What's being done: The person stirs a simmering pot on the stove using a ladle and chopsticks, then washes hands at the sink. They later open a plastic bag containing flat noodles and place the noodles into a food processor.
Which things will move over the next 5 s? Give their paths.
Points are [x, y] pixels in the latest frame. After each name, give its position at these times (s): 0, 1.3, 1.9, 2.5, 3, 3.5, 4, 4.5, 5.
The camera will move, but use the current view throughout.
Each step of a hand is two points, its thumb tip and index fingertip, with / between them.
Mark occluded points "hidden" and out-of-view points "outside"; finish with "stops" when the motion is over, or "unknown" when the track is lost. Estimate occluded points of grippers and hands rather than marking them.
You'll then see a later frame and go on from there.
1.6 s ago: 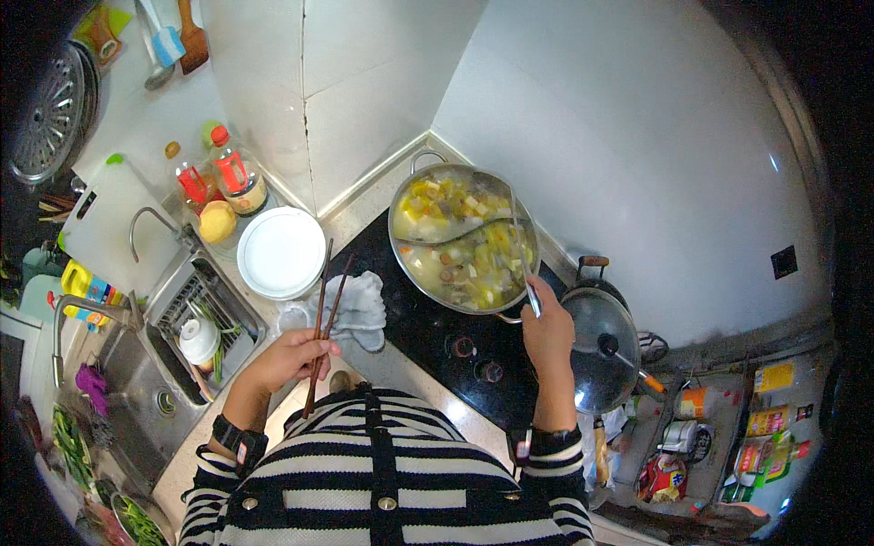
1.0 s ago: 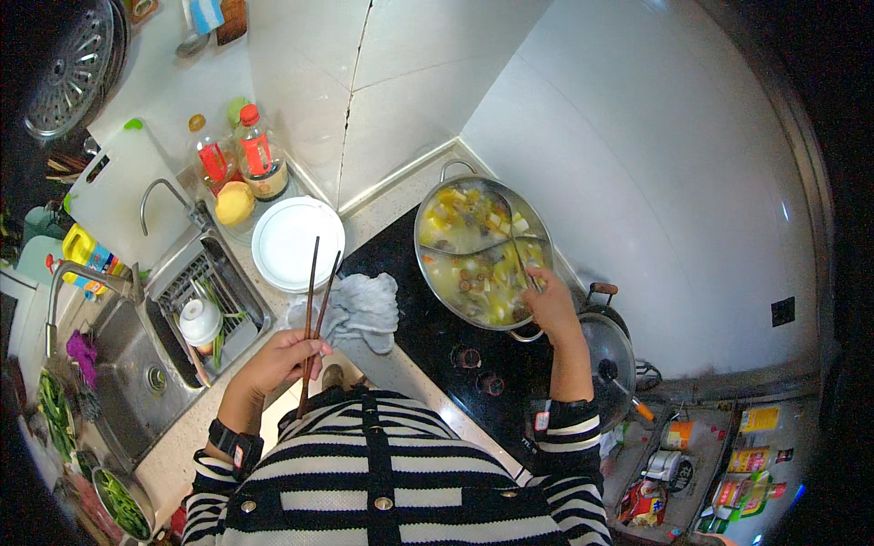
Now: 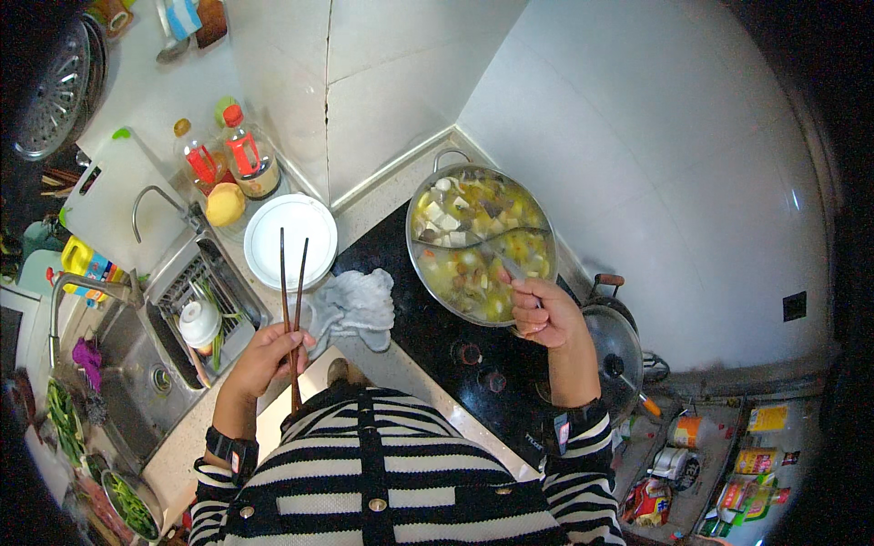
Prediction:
metal ladle: [503, 262] [501, 269] [486, 286] [530, 280] [526, 303] [509, 308] [532, 313] [535, 300] [530, 314]
pair of brown wooden chopsticks: [292, 319] [296, 326] [307, 325] [308, 331] [350, 325] [351, 324] [338, 327] stops
left hand: [298, 333]/[311, 344] [301, 338]/[313, 348] [311, 341]/[322, 351] [314, 343]/[324, 355] [351, 337]/[360, 349] [355, 336]/[363, 347] [342, 337]/[350, 349] [335, 338]/[345, 350] [334, 338]/[344, 349]
right hand: [519, 281]/[505, 277] [512, 344]/[519, 317] [504, 366]/[512, 335] [524, 348]/[539, 321] [514, 386]/[524, 352] [505, 386]/[512, 358] [523, 381]/[536, 357] [524, 351]/[538, 330] [550, 350]/[545, 332]

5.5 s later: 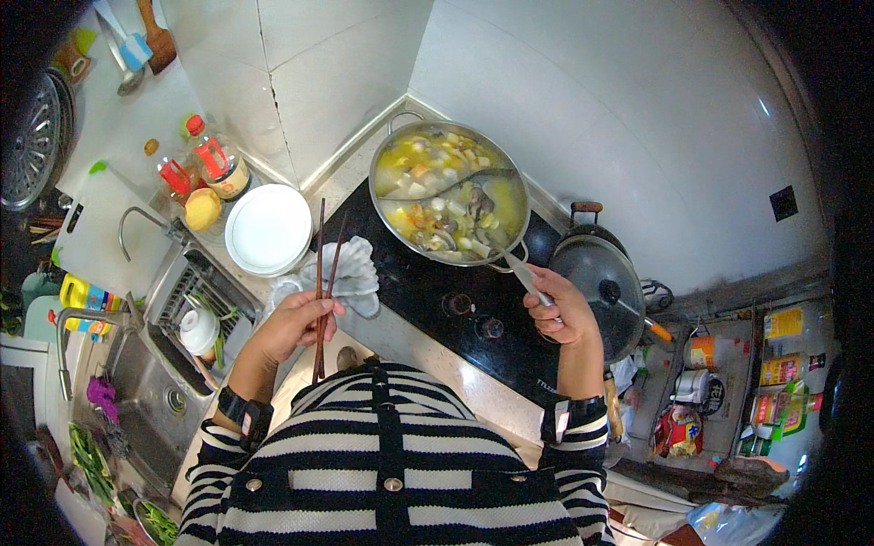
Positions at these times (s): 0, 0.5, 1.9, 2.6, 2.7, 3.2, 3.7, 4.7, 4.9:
metal ladle: [504, 255] [500, 251] [499, 255] [459, 271] [471, 270] [489, 257] [495, 262] [504, 288] [504, 288]
pair of brown wooden chopsticks: [324, 292] [322, 293] [308, 299] [288, 306] [288, 307] [313, 332] [338, 355] [319, 333] [298, 297]
left hand: [329, 302]/[339, 313] [327, 303]/[340, 315] [311, 310]/[323, 320] [292, 318]/[305, 327] [293, 320]/[306, 329] [319, 344]/[332, 352] [348, 363]/[362, 370] [351, 347]/[359, 342] [287, 376]/[298, 369]
right hand: [537, 280]/[523, 266] [557, 288]/[538, 274] [514, 326]/[521, 301] [481, 345]/[487, 317] [489, 344]/[493, 317] [510, 329]/[512, 301] [515, 331]/[517, 303] [389, 377]/[396, 384] [347, 336]/[352, 343]

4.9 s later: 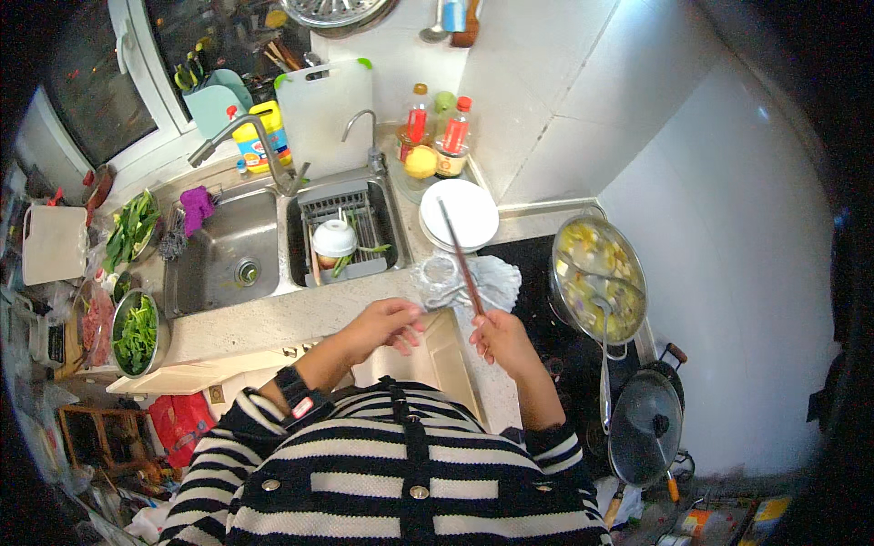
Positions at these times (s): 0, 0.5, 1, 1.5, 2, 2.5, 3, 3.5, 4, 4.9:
pair of brown wooden chopsticks: [464, 268] [479, 219] [477, 219] [469, 220] stops
bunch of green onions: [345, 258] [345, 258] [345, 258] [345, 258] [355, 262] [365, 257] [362, 248] [365, 256] [253, 258] [89, 421]
small white bowl: [333, 239] [333, 239] [333, 239] [333, 239] [333, 239] [344, 217] stops
left hand: [415, 310]/[421, 315] [260, 333]/[267, 334] [244, 324]/[252, 326] [239, 330]/[246, 332] [229, 371]/[237, 372] [234, 360]/[242, 361] [232, 368]/[239, 369] [231, 355]/[240, 355] [239, 329]/[250, 327] [109, 419]/[111, 417]
right hand: [477, 320]/[474, 329] [479, 253]/[484, 258] [469, 246]/[487, 255] [359, 255]/[382, 247] [350, 268]/[372, 259] [367, 271]/[374, 273] [365, 262]/[372, 262] [367, 267]/[373, 273] [276, 279]/[282, 284] [129, 430]/[137, 423]

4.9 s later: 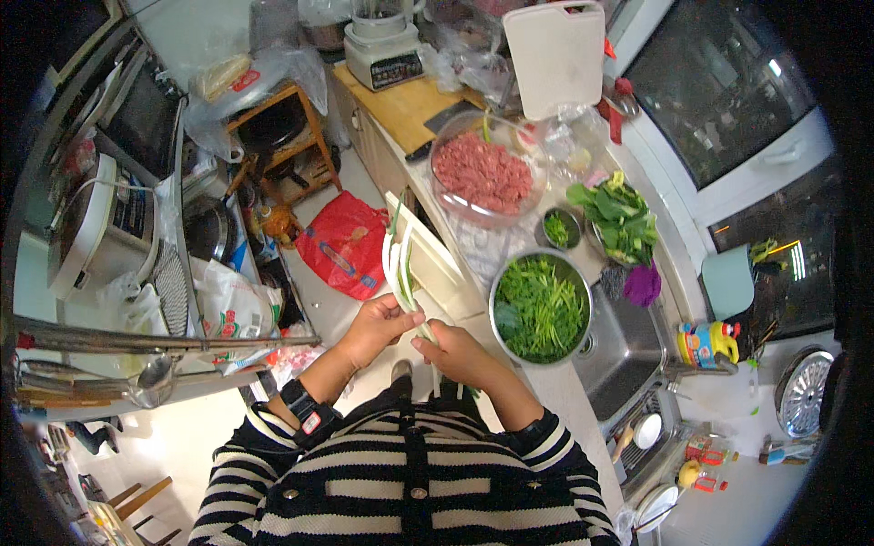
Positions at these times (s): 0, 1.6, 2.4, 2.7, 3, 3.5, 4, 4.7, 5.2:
bunch of green onions: [408, 293] [426, 75] stops
crumpled clear plastic bag: [444, 66] [442, 59] [415, 45] [386, 65] [387, 59] [388, 38] [362, 43] [239, 71] [207, 98]
large clear plastic bag: hidden [521, 107] [521, 107] [515, 110] [516, 97] [488, 93] [448, 109] [390, 132] [297, 139]
left hand: [423, 316]/[423, 312] [448, 92]/[445, 73] [405, 79]/[412, 73] [381, 106]/[387, 100] [385, 104]/[394, 98] [390, 65]/[422, 69] [365, 76]/[387, 71] [258, 133]/[271, 117] [236, 149]/[244, 140]
right hand: [415, 342]/[427, 342] [503, 167]/[505, 171] [483, 109]/[492, 91] [492, 107]/[499, 105] [502, 81]/[506, 85] [479, 79]/[490, 85] [445, 95]/[446, 86] [399, 86]/[400, 89] [323, 85]/[317, 87]

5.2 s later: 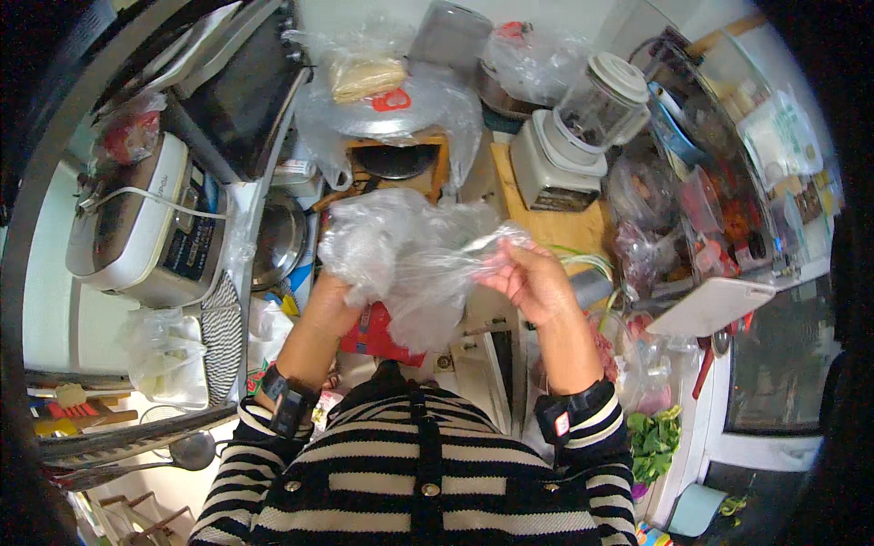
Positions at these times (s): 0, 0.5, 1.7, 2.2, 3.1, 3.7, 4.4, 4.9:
crumpled clear plastic bag: [366, 243] [254, 254] hidden hidden hidden hidden hidden hidden
large clear plastic bag: [440, 273] [378, 253] [343, 250] [348, 237] [363, 232] [357, 207] [327, 236] [341, 176]
small clear plastic bag: [240, 239] hidden [247, 260] [257, 249] hidden hidden hidden hidden
left hand: [363, 259]/[376, 240] [281, 245]/[288, 218] [267, 259]/[243, 239] [270, 254]/[269, 249] [344, 248]/[328, 241] [305, 238]/[285, 220] [271, 219]/[277, 228] [280, 178]/[289, 174]
right hand: [507, 243]/[499, 240] [384, 189]/[371, 195] [353, 185]/[344, 191] [370, 167]/[361, 175] [381, 155]/[364, 158] [388, 130]/[370, 138] [389, 176]/[385, 170] [390, 88]/[403, 66]

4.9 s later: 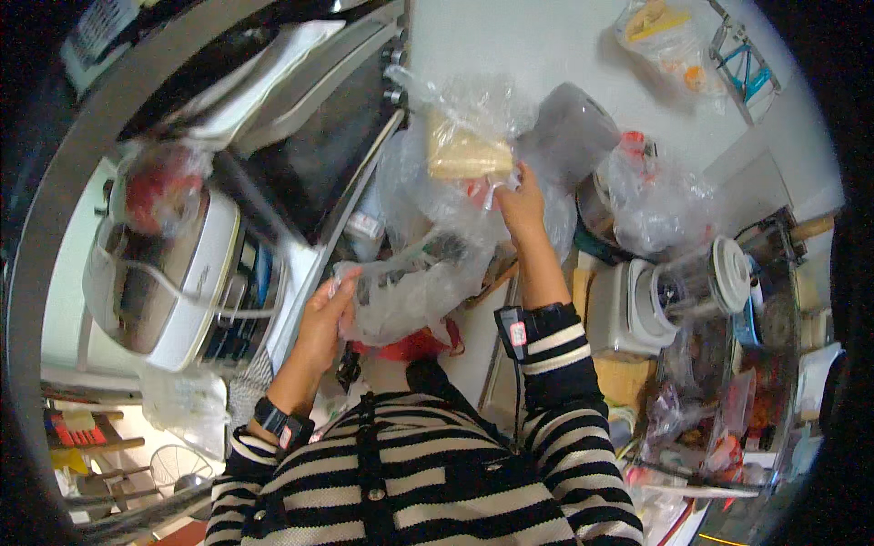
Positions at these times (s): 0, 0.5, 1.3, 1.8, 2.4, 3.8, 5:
large clear plastic bag: [417, 284] [424, 220] [452, 210] [461, 219] [464, 218] [477, 231] [462, 233]
thin clear plastic bag: [485, 102] [475, 118] [432, 130] hidden hidden hidden hidden
crumpled clear plastic bag: [662, 212] [662, 212] [662, 212] [662, 212] [659, 206] [406, 178] hidden
left hand: [350, 284]/[361, 274] [349, 215]/[360, 212] [407, 158]/[415, 158] [451, 195]/[444, 156] [439, 214]/[428, 174] [382, 180]/[386, 176] [439, 182]/[437, 190]
right hand: [497, 188]/[517, 162] [502, 149]/[502, 127] [470, 186]/[454, 154] [458, 215]/[453, 209] [651, 195]/[687, 188] [525, 187]/[519, 185] [482, 229]/[472, 223]

